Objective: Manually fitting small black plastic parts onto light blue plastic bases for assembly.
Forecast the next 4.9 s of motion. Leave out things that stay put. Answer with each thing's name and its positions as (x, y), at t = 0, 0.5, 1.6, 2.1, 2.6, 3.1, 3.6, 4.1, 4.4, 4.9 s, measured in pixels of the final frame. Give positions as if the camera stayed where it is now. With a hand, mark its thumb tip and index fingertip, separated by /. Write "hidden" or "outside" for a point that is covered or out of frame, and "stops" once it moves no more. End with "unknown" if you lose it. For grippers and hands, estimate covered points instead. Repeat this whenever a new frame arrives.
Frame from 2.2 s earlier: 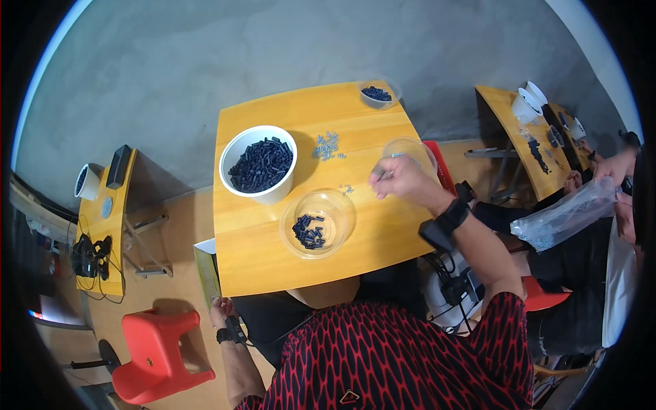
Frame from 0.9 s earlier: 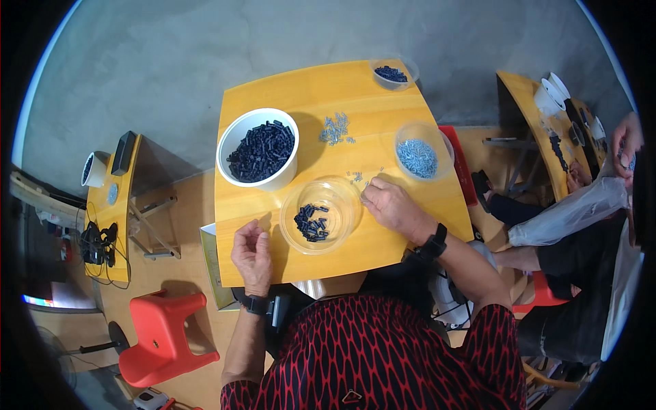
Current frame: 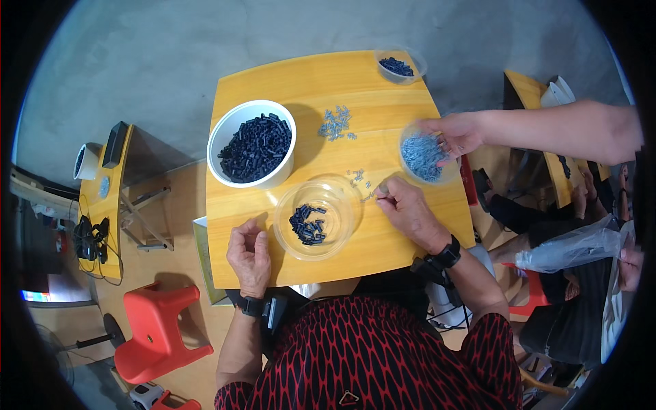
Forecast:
right hand: (383, 199)/(387, 194) (379, 190)/(378, 189) (364, 188)/(365, 185) (362, 190)/(364, 187) (365, 184)/(369, 183) (365, 182)/(367, 180) (370, 155)/(361, 148) (369, 154)/(354, 142) (356, 169)/(343, 160) (366, 164)/(358, 156)

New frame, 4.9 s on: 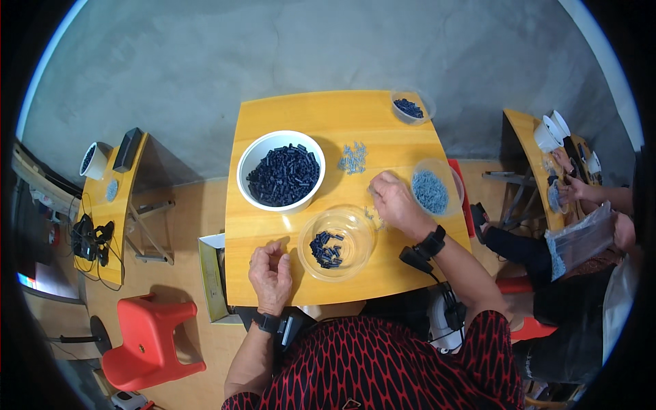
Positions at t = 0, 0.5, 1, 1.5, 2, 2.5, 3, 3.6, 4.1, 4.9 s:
right hand: (379, 197)/(372, 189) (376, 179)/(366, 170) (378, 180)/(368, 171) (386, 204)/(381, 200) (398, 215)/(393, 192) (394, 216)/(381, 202) (395, 223)/(387, 214) (388, 222)/(382, 217) (383, 220)/(382, 219) (386, 206)/(386, 205)

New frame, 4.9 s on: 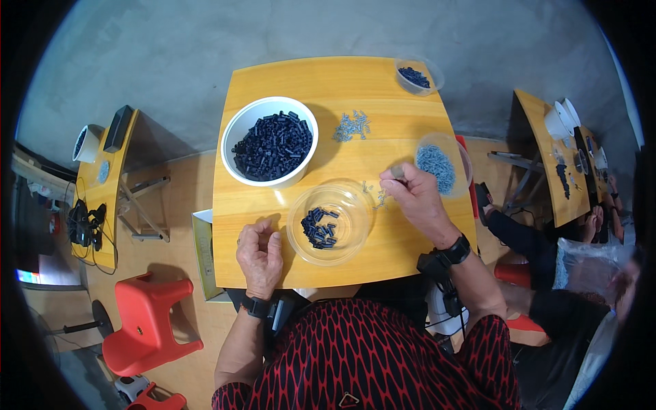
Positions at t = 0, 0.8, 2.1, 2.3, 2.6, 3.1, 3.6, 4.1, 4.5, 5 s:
small light blue plastic pin: (398, 179) (390, 222) (362, 279) (359, 277) (359, 280) (359, 283) (355, 274) (378, 246) (390, 150) hidden
left hand: (273, 234)/(269, 226) (271, 238)/(267, 228) (360, 282)/(358, 275) (355, 281)/(352, 274) (357, 286)/(351, 278) (356, 289)/(351, 281) (348, 274)/(348, 269) (275, 240)/(280, 239) (256, 229)/(251, 228) (260, 231)/(254, 231)
right hand: (386, 183)/(386, 182) (394, 226)/(391, 215) (373, 272)/(370, 265) (369, 277)/(366, 273) (366, 280)/(366, 277) (366, 285)/(368, 285) (363, 278)/(361, 271) (383, 246)/(381, 245) (397, 154)/(395, 151) (402, 145)/(398, 140)

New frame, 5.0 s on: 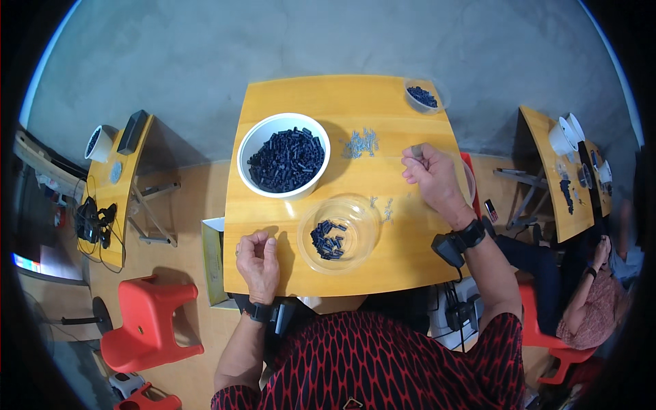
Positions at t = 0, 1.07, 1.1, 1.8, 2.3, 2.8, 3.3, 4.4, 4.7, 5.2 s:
small light blue plastic pin: hidden (420, 188) (420, 188) hidden hidden hidden hidden (397, 234) (371, 251) (335, 268)
left hand: (270, 241)/(264, 240) (267, 243)/(262, 242) (268, 243)/(263, 241) (299, 256)/(304, 243) (277, 255)/(285, 239) (299, 238)/(305, 232) (298, 232)/(302, 226) (314, 235)/(319, 227) (317, 261)/(317, 254) (319, 275)/(315, 267)
right hand: (409, 162)/(405, 157) (517, 362)/(506, 359) (480, 313)/(475, 303) (408, 227)/(405, 209) (415, 232)/(409, 225) (421, 229)/(417, 223) (415, 229)/(412, 223) (403, 236)/(401, 234) (378, 256)/(376, 253) (340, 275)/(334, 269)

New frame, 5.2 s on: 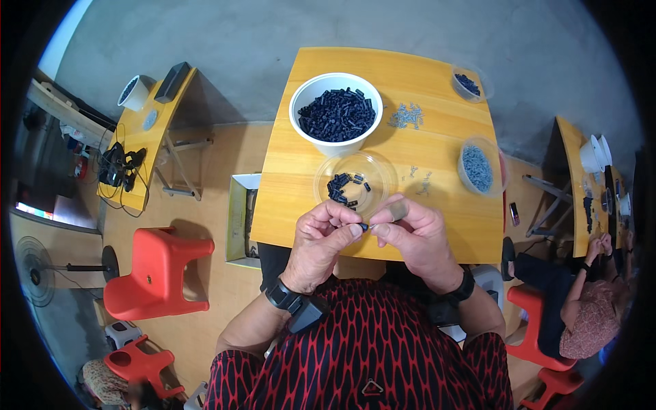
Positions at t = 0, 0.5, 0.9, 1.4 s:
small light blue plastic pin: (370, 227) (362, 238) (364, 229) (358, 227)
right hand: (379, 228)/(374, 221) (370, 240)/(367, 236) (373, 229)/(369, 223) (365, 228)/(362, 222)

